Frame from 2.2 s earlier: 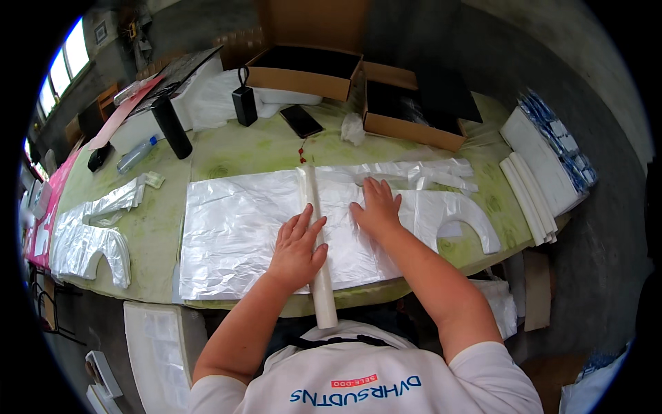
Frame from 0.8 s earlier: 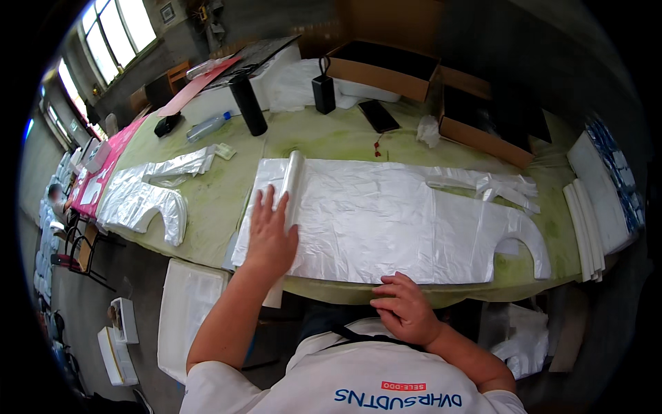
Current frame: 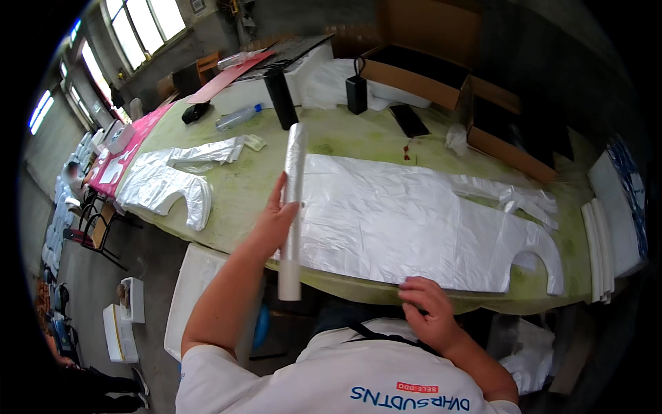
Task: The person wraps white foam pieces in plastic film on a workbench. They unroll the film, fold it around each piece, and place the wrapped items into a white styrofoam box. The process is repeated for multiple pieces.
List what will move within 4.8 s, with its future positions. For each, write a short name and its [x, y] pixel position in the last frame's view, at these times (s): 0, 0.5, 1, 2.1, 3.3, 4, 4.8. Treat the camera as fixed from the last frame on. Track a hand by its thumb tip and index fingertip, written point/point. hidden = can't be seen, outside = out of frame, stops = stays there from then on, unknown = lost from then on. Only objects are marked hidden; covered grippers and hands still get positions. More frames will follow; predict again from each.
white rolling tube: [293, 212] [405, 236] [443, 273] [459, 329] [494, 301] [484, 210] [491, 211]
thin white plastic sheet: [294, 197] [404, 215] [435, 254] [416, 251] [422, 242] stops
left hand: [295, 206]/[283, 176] [406, 227]/[401, 197] [411, 199]/[407, 193] [387, 196]/[391, 192] [410, 306]/[434, 269] [391, 295]/[427, 295] [406, 276]/[406, 231]
right hand: [404, 308]/[403, 295] [400, 302]/[413, 258] [442, 347]/[451, 305] [471, 405]/[478, 377] [499, 374]/[506, 344] [502, 254]/[509, 228] [429, 258]/[431, 258]

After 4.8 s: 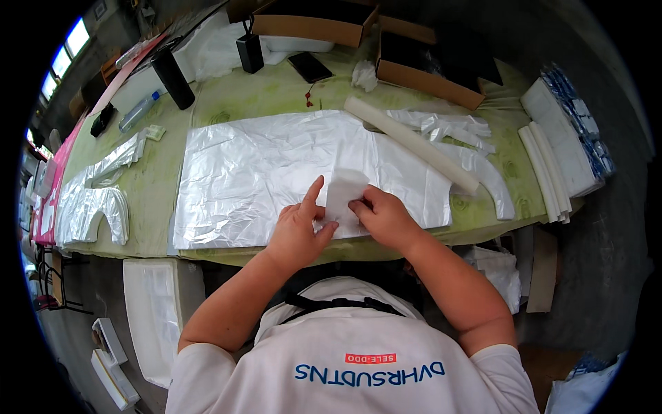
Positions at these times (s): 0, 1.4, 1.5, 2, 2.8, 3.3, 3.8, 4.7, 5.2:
thin white plastic sheet: [344, 191] [357, 219] [358, 227] [357, 227] [359, 194] [361, 202] [343, 262] [318, 260] [318, 262]
left hand: [332, 231]/[320, 182] [347, 258]/[366, 206] [343, 256]/[362, 213] [341, 253]/[365, 211] [340, 211]/[338, 194] [358, 221]/[364, 190] [343, 260]/[350, 255] [306, 267]/[308, 252] [306, 274]/[309, 265]
right hand: [353, 205]/[356, 205] [366, 246]/[367, 228] [369, 252]/[370, 235] [374, 250]/[375, 237] [370, 204]/[377, 207] [369, 206]/[374, 178] [353, 257]/[355, 234] [329, 248]/[329, 238] [333, 248]/[332, 240]

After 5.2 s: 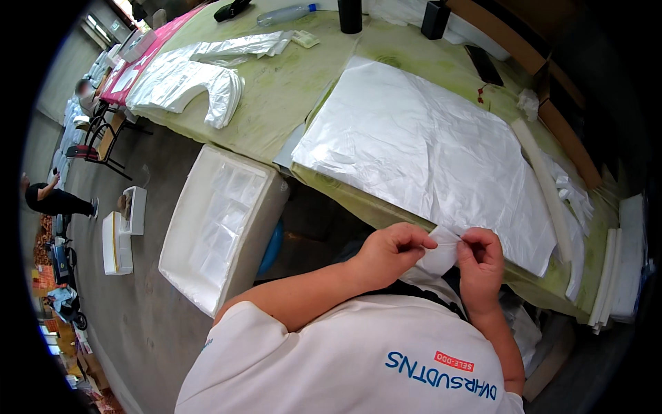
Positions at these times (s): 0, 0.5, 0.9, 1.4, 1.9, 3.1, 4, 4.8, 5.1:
white rolling tube: [546, 186] [546, 186] [546, 186] [546, 186] [538, 188] [473, 199] stops
thin white plastic sheet: [442, 250] [213, 176] [236, 199] [241, 184] hidden hidden hidden hidden hidden
thin white plastic sheet: [434, 160] [434, 160] [434, 160] [434, 160] [434, 160] [434, 160] [494, 198] [421, 170] [445, 185]
left hand: [418, 255]/[427, 248] [205, 182]/[206, 167] [227, 204]/[231, 190] [252, 195]/[256, 187] [307, 167]/[310, 154] [521, 256]/[527, 240] [543, 236]/[544, 214] [382, 113]/[384, 84] [478, 204]/[495, 167]
right hand: [461, 245]/[467, 238] [467, 253]/[471, 247] [460, 253]/[463, 247] [468, 257]/[473, 252] [544, 250]/[554, 227] [496, 288]/[502, 276] [560, 225]/[583, 212] [556, 256]/[565, 249] [517, 256]/[530, 243]

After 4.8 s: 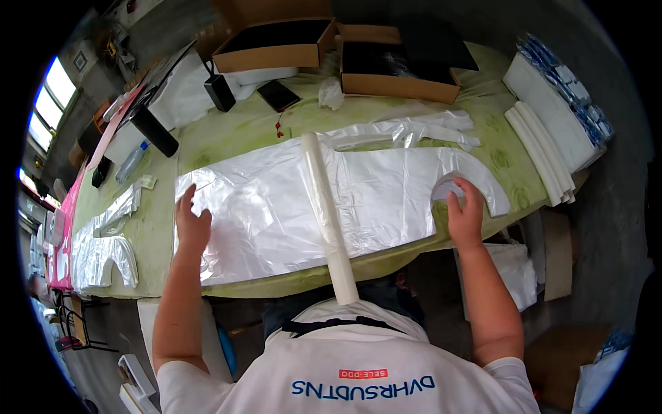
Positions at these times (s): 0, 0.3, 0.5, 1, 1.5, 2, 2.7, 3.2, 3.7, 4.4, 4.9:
white rolling tube: [329, 217] [335, 216] [328, 218] [305, 229] [300, 230] [300, 227] [298, 224] [253, 238] [204, 244] [195, 243] [295, 256]
thin white plastic sheet: [310, 207] [330, 207] [330, 201] [307, 208] [302, 213] [303, 206] [308, 198] [262, 213] [210, 223] [199, 215] [302, 229]
left hand: [213, 211]/[201, 188] [318, 226]/[308, 187] [310, 238]/[308, 198] [322, 223]/[318, 201] [301, 238]/[304, 205] [303, 235]/[304, 203] [271, 239]/[277, 221] [247, 246]/[241, 224] [215, 255]/[191, 227] [185, 259]/[174, 233] [288, 288]/[271, 247]
right hand: [448, 197]/[452, 183] [382, 242]/[381, 225] [330, 279]/[321, 254] [335, 207]/[334, 182] [449, 137]/[467, 128] [327, 181]/[330, 154] [274, 262]/[262, 247] [326, 292]/[318, 285] [335, 300]/[327, 295] [331, 299]/[323, 293] [309, 271]/[303, 268]

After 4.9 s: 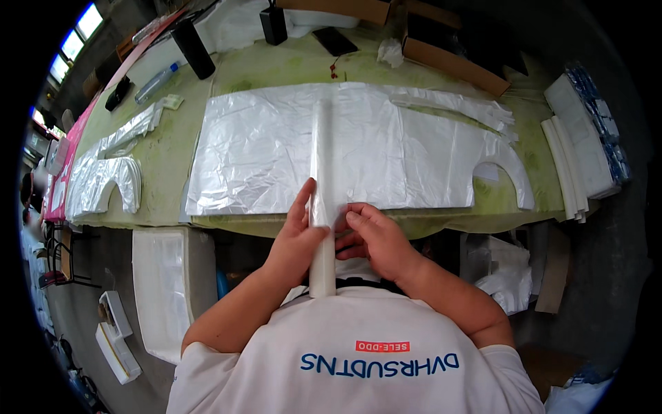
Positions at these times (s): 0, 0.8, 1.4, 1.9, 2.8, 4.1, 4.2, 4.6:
white rolling tube: [323, 202] [341, 185] [389, 210] [370, 202] [375, 203] [393, 144] [407, 121] [418, 124]
thin white plastic sheet: [323, 181] [340, 163] [375, 188] [357, 175] [361, 179] [354, 179] [354, 176] [353, 187]
left hand: [322, 229]/[308, 184] [345, 234]/[322, 193] [333, 130]/[322, 121] [322, 113]/[318, 120] [319, 113]/[314, 120] [336, 233]/[366, 198] [340, 229]/[368, 198] [337, 239]/[370, 226]
right hand: [350, 213]/[338, 212] [349, 205]/[336, 210] [411, 250]/[402, 240] [393, 233]/[386, 224] [399, 251]/[395, 240] [439, 175]/[442, 149] [441, 156]/[448, 131] [387, 226]/[378, 201]

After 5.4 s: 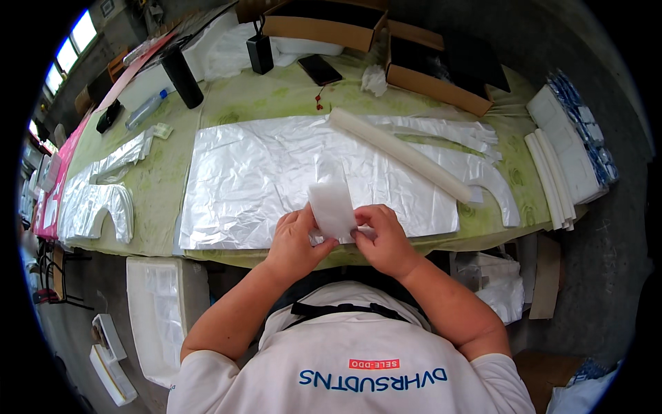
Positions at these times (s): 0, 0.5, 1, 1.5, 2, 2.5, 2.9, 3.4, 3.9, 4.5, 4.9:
thin white plastic sheet: [332, 204] [341, 236] [332, 198] [327, 197] [360, 218] [366, 219] [369, 205] [365, 200] [363, 201] [337, 271] [321, 270]
left hand: [330, 240]/[323, 202] [327, 246]/[332, 234] [324, 235]/[316, 224] [353, 239]/[339, 189] [351, 269]/[371, 223] [343, 237]/[358, 218] [349, 226]/[352, 210] [357, 218]/[356, 188] [358, 271]/[359, 255] [332, 270]/[334, 256] [302, 276]/[305, 267]
right hand: [358, 233]/[357, 214] [358, 246]/[353, 242] [346, 221]/[357, 222] [344, 217]/[352, 220] [371, 248]/[376, 245] [388, 230]/[382, 220] [379, 227]/[385, 222] [375, 213]/[385, 213] [375, 216]/[372, 189] [351, 254]/[351, 239] [350, 260]/[350, 246]

